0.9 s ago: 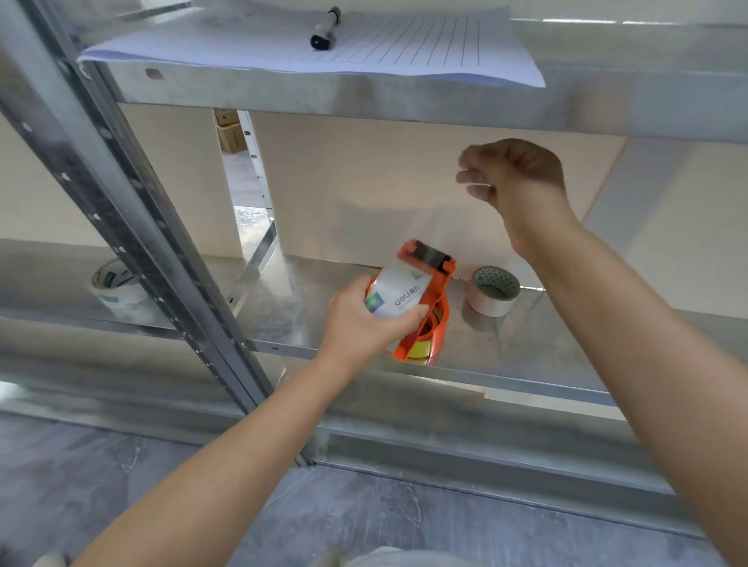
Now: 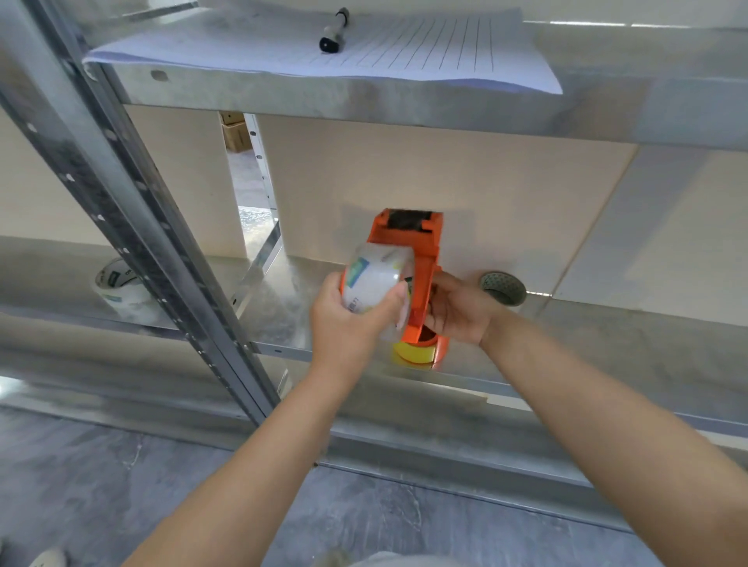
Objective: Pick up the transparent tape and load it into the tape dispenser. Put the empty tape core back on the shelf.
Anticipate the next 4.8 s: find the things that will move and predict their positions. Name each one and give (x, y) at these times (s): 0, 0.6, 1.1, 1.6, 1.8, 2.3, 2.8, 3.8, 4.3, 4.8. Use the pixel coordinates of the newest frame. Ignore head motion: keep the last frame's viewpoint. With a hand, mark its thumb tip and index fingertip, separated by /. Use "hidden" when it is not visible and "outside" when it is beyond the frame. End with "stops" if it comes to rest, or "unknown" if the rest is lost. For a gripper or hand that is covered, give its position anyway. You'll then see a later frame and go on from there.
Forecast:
orange tape dispenser with transparent tape: (395, 272) (341, 303) (337, 304) (336, 305) (336, 305) (336, 305) hidden hidden hidden hidden
empty tape core with green patterned lining: (503, 291) (503, 291) (503, 291) (505, 291) (500, 292) (626, 320) outside outside outside outside
left hand: (405, 288)/(380, 275) (305, 296)/(307, 307) (314, 283)/(304, 277) (505, 286)/(479, 271) (504, 296)/(484, 283) (613, 336)/(605, 304) outside outside outside outside
right hand: (417, 273)/(400, 279) (356, 301)/(347, 287) (375, 275)/(384, 261) (502, 306)/(530, 287) (495, 316)/(510, 295) (611, 330)/(635, 319) outside outside outside outside

